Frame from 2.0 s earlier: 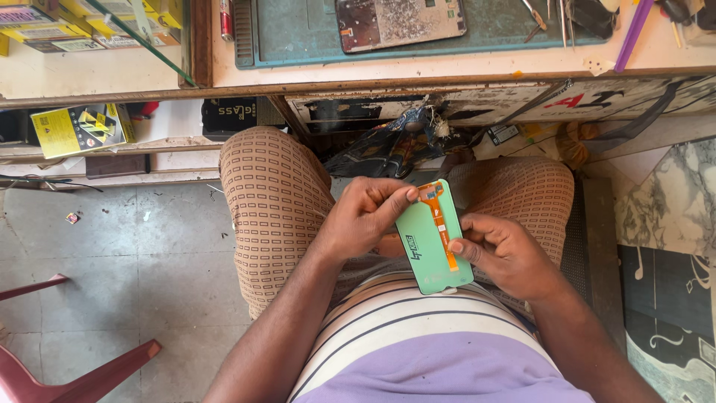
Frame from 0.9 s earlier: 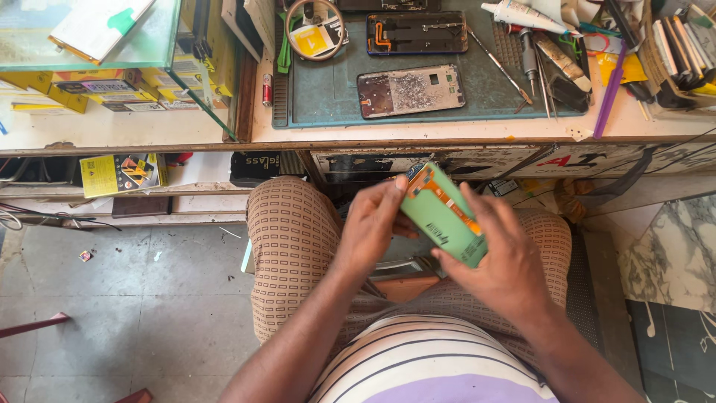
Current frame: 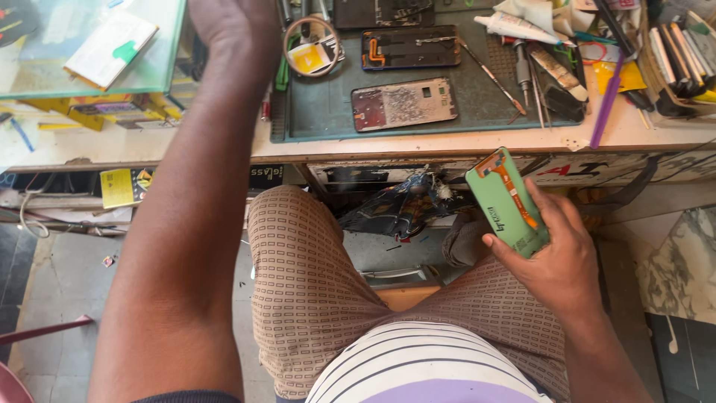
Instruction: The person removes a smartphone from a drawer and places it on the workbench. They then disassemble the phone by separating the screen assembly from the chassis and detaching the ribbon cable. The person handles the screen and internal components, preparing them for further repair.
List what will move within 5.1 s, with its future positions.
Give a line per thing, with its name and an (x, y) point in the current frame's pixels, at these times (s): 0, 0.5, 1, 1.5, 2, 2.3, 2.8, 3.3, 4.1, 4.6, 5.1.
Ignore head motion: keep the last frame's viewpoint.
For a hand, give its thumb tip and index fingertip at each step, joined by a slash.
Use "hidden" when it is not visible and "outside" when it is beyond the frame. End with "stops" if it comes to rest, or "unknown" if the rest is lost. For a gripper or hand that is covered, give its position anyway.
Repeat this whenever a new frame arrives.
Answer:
green-backed phone screen with orange ribbon cable: (507, 203) (528, 165) (436, 98) (424, 98) (423, 105) stops
white padded Crown envelope: hidden (369, 34) (380, 111) (374, 110) stops
roll of thin tape: (312, 47) (312, 47) (312, 47) (312, 47) (312, 47) (312, 47) (312, 47) (312, 47) (312, 47) (315, 57) (345, 72)
small white paper scrap: hidden hidden hidden hidden (548, 189) (524, 211) (469, 244) (455, 234) (429, 248) hidden hidden
left hand: (248, 6)/(248, 6) (286, 9)/(285, 5) (370, 78)/(365, 69) (359, 68)/(360, 54) (528, 219)/(520, 182) (510, 209)/(510, 207) (466, 232)/(466, 235) (451, 231)/(448, 236) (396, 192)/(388, 191) (316, 88)/(311, 80) (329, 111)/(333, 105)
right hand: (489, 242)/(530, 179) (509, 205)/(557, 137) (445, 140)/(450, 66) (436, 131)/(439, 59) outside outside/(682, 113) (474, 240)/(478, 228) (453, 235)/(457, 228) (437, 245)/(445, 254) (427, 258)/(420, 246) (429, 252)/(424, 243)

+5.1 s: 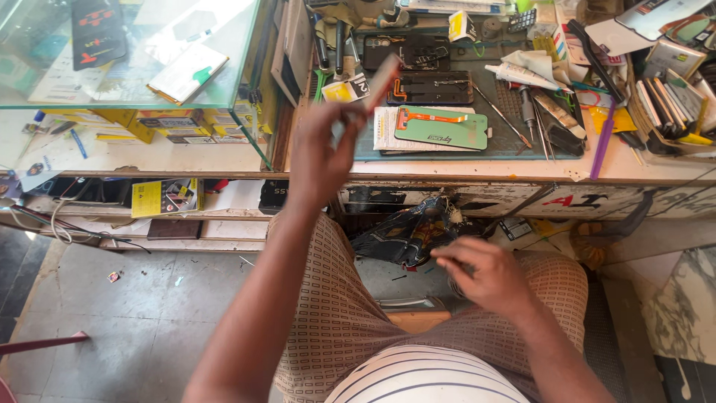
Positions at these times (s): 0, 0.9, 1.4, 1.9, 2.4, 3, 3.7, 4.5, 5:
roll of thin tape: (375, 92) (443, 237) (438, 234) (431, 242) (432, 239) (461, 303) outside (359, 138) (317, 103)
strip of amber tape: hidden hidden hidden (459, 260) (482, 270) hidden hidden hidden (533, 221)
left hand: (358, 124)/(362, 119) (436, 264)/(441, 257) (435, 267)/(443, 259) (439, 264)/(432, 258) (455, 266)/(440, 265) (464, 305)/(446, 305) (450, 296)/(433, 299) (386, 152)/(375, 155) (337, 116)/(330, 102)
right hand: (439, 261)/(434, 253) (468, 257)/(474, 238) (467, 256)/(473, 249) (474, 265)/(482, 260) (512, 277)/(519, 274) (590, 363)/(605, 358) (574, 360)/(590, 350) (560, 295)/(572, 284) (547, 227)/(549, 225)

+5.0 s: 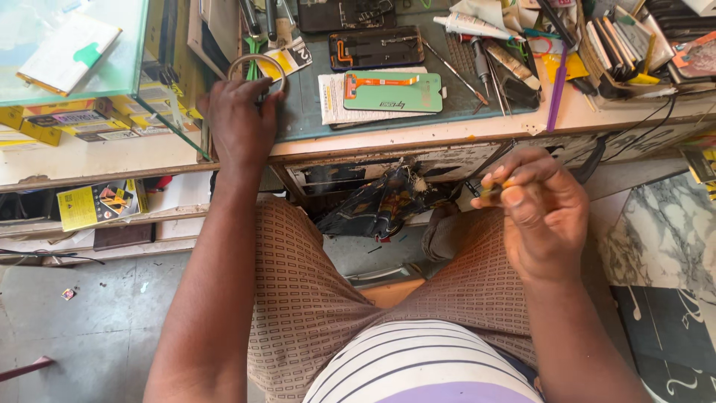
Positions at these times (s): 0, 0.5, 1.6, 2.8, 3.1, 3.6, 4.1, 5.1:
green-backed phone screen with orange ribbon cable: (392, 92) (392, 92) (394, 128) (459, 264) stops
strip of amber tape: (494, 189) (473, 179) hidden hidden hidden (474, 221) (471, 222) (467, 246)
left hand: (280, 94)/(268, 77) (376, 182)/(371, 169) (375, 144)/(379, 135) (441, 252)/(429, 253) (443, 240)/(436, 240) (445, 221)/(462, 228) (452, 224)/(457, 230) (461, 247)/(463, 239)
right hand: (509, 195)/(511, 191) (481, 174)/(490, 161) (416, 166)/(470, 72) (491, 267)/(514, 228) (503, 241)/(503, 220) (498, 233)/(494, 224) (497, 234)/(495, 226) (502, 244)/(476, 247)

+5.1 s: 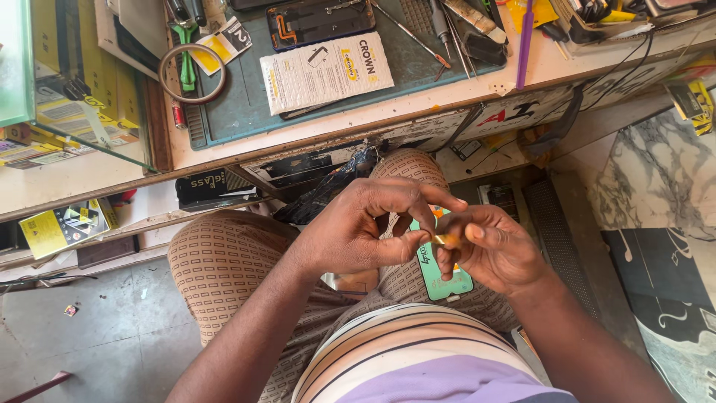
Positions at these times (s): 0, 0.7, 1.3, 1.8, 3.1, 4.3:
strip of amber tape: (440, 238) (444, 242) (444, 225) (436, 200) (441, 205) (441, 206)
left hand: (427, 247)/(430, 236) (426, 247)/(425, 233) (412, 228)/(413, 219) (411, 199)/(411, 196) (417, 203)/(417, 199) (413, 206)/(414, 204)
right hand: (480, 229)/(453, 235) (479, 243)/(467, 242) (466, 225)/(468, 222) (455, 195)/(456, 190) (465, 203)/(462, 201) (463, 202)/(464, 204)

